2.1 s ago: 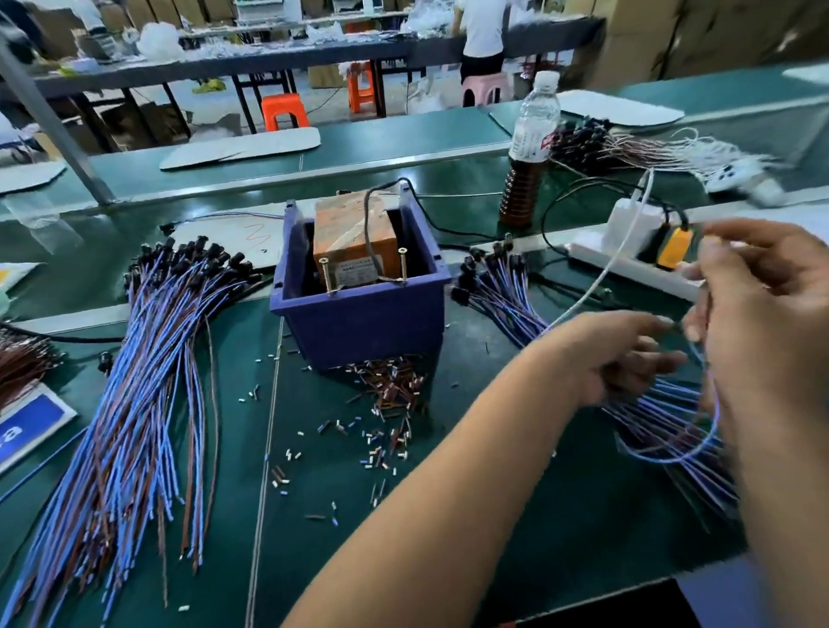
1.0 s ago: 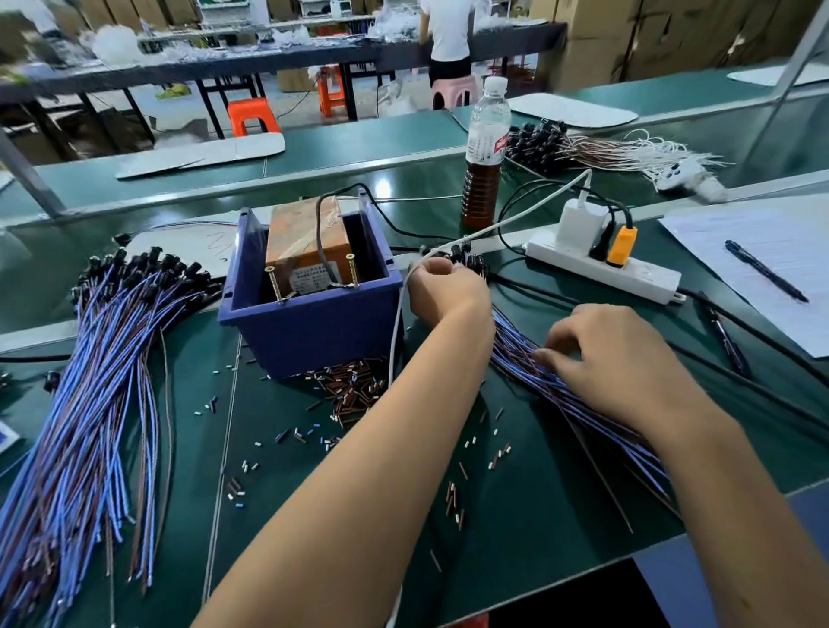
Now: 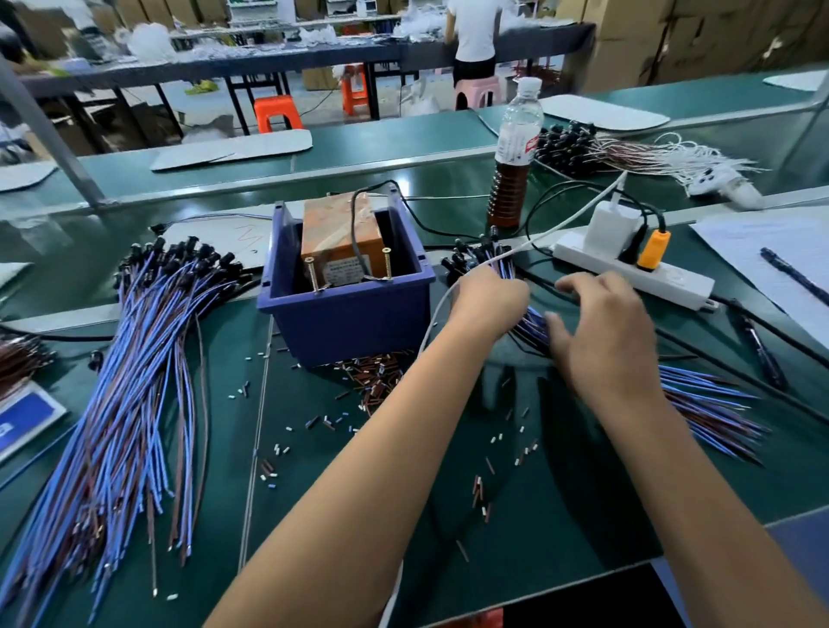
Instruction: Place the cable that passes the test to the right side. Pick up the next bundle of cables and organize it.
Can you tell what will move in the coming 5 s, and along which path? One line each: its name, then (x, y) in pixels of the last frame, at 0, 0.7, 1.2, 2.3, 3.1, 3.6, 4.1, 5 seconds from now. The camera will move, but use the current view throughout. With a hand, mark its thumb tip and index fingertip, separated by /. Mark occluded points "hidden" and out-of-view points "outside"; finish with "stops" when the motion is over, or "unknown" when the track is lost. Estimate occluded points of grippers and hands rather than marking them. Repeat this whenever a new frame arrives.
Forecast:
blue and brown lamp cable: hidden hidden hidden hidden (195, 394) (167, 307) hidden hidden
small bundle of blue and brown cables: (570, 350) (481, 329) stops
left hand: (507, 298)/(512, 303) (150, 337)/(133, 340) (167, 306)/(163, 312) (88, 290)/(107, 305) (189, 323)/(175, 308) (119, 165)/(168, 204) unknown
right hand: (551, 315)/(564, 285) (238, 421)/(233, 408) (214, 405)/(230, 383) (180, 380)/(190, 383) (202, 394)/(194, 395) (168, 340)/(156, 333) unknown

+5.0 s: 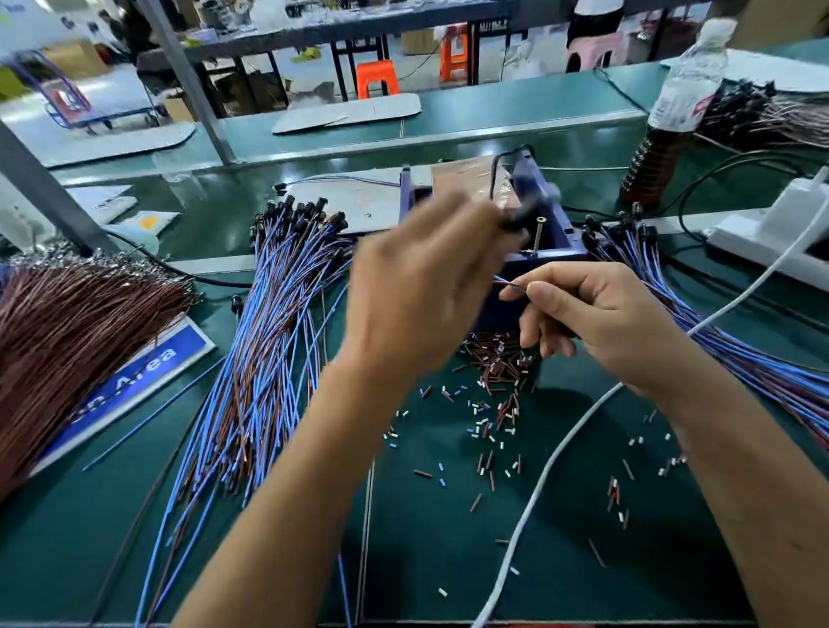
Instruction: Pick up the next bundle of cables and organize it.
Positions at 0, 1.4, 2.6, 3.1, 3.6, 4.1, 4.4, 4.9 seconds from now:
blue and brown lamp cable: hidden (467, 336) (473, 320) (465, 351) (479, 359) (487, 353) (657, 316) (803, 412)

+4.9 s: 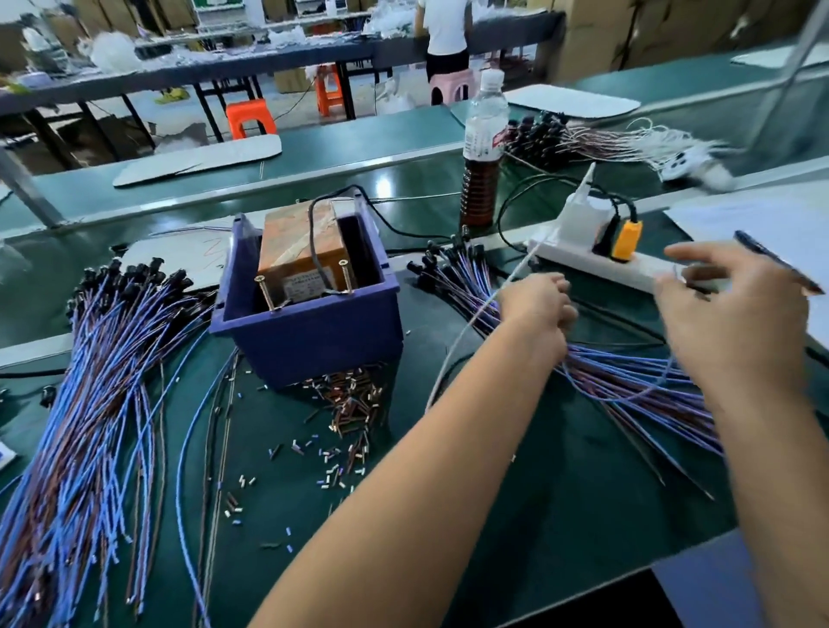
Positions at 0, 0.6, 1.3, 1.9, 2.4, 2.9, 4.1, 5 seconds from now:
blue and brown lamp cable: (602, 388) (515, 315) hidden hidden hidden hidden hidden hidden
blue and brown lamp cable: (194, 447) (194, 447) (194, 447) (194, 447) (194, 447) (234, 490) (126, 393) (302, 362)
small bundle of blue and brown cables: (576, 363) (576, 363) (548, 346) (394, 371) stops
left hand: (537, 302)/(551, 288) (453, 244)/(460, 241) (471, 294)/(463, 291) (466, 331)/(476, 341) (216, 409)/(224, 417) (206, 346)/(186, 368) outside/(22, 277) (290, 357)/(286, 372)
right hand: (660, 270)/(665, 250) (537, 306)/(537, 318) (511, 334)/(526, 321) (487, 277)/(492, 277) (195, 396)/(210, 402) (191, 419)/(215, 413) (244, 378)/(237, 409) (348, 352)/(346, 352)

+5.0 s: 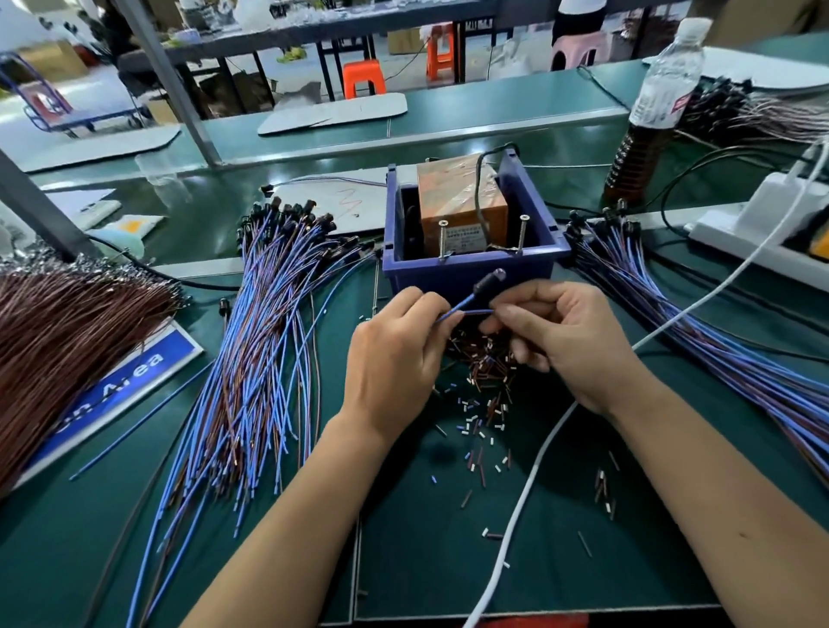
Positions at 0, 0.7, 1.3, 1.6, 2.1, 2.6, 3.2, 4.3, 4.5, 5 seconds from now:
blue and brown lamp cable: (448, 313) (438, 317) (436, 316) (442, 320) (442, 324) (446, 328) (446, 324) hidden hidden (362, 112)
left hand: (450, 305)/(440, 319) (454, 313)/(453, 318) (453, 311)/(452, 319) (460, 313)/(462, 320) (463, 313)/(465, 324) stops
right hand: (499, 310)/(497, 310) (499, 299)/(491, 313) (517, 288)/(499, 304) (489, 301)/(479, 303) (490, 306)/(486, 305) (490, 307)/(488, 309) (485, 310)/(478, 310) unknown

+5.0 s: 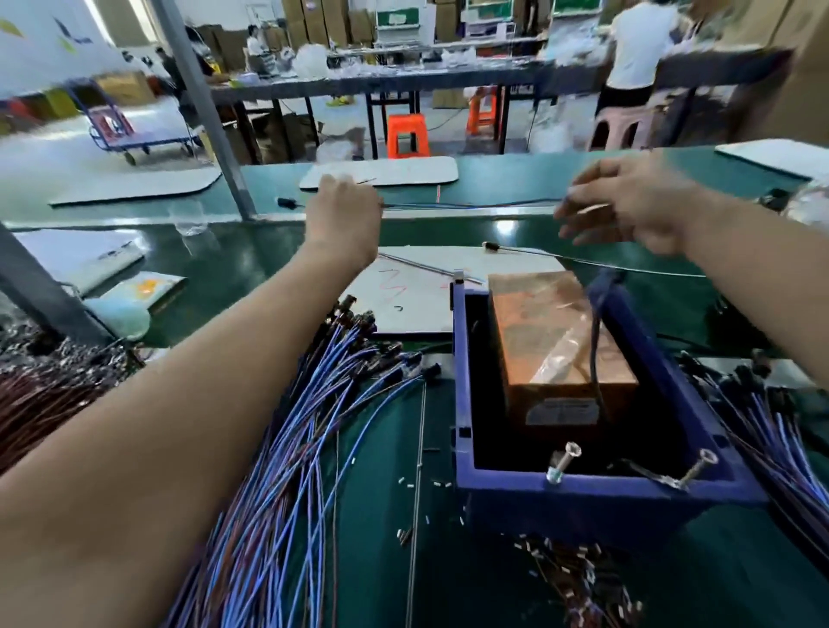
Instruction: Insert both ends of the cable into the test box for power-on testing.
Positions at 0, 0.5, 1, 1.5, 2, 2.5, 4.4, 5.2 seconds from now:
blue and brown lamp cable: (427, 205) (413, 274) (384, 286) stops
blue and brown lamp cable: hidden hidden hidden hidden hidden (377, 495) hidden (601, 581)
left hand: (356, 212)/(368, 209) (392, 251)/(385, 238) (373, 408)/(360, 386) (343, 390)/(331, 387) (367, 369)/(364, 380) (397, 385)/(386, 376) unknown
right hand: (570, 195)/(572, 194) (539, 259)/(525, 249) (524, 291)/(505, 280) (407, 611)/(384, 619) (383, 619)/(367, 623) (406, 627)/(377, 621) unknown

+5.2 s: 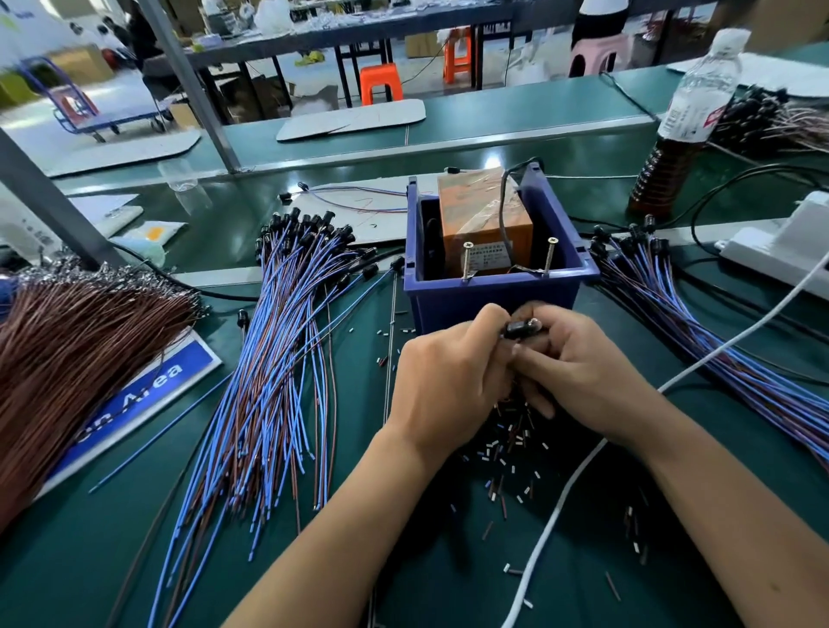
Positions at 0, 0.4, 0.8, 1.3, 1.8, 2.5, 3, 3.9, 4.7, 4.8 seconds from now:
blue and brown lamp cable: (499, 337) (461, 324) (469, 350) (458, 347) (465, 340) (478, 332) (482, 341) (666, 274) (763, 368) (707, 343)
left hand: (502, 329)/(494, 336) (456, 315)/(444, 344) (474, 348)/(492, 333) (466, 342)/(479, 334) (487, 317)/(493, 328) (440, 286)/(450, 290) (444, 280)/(454, 286) (686, 250)/(687, 259) (694, 257)/(722, 252) (666, 251)/(690, 243)
right hand: (499, 343)/(507, 350) (524, 325)/(524, 325) (513, 330)/(508, 332) (531, 311)/(527, 325) (507, 320)/(499, 314) (579, 271)/(568, 276) (572, 275)/(555, 268) (708, 265)/(691, 257) outside (762, 305)/(817, 262)

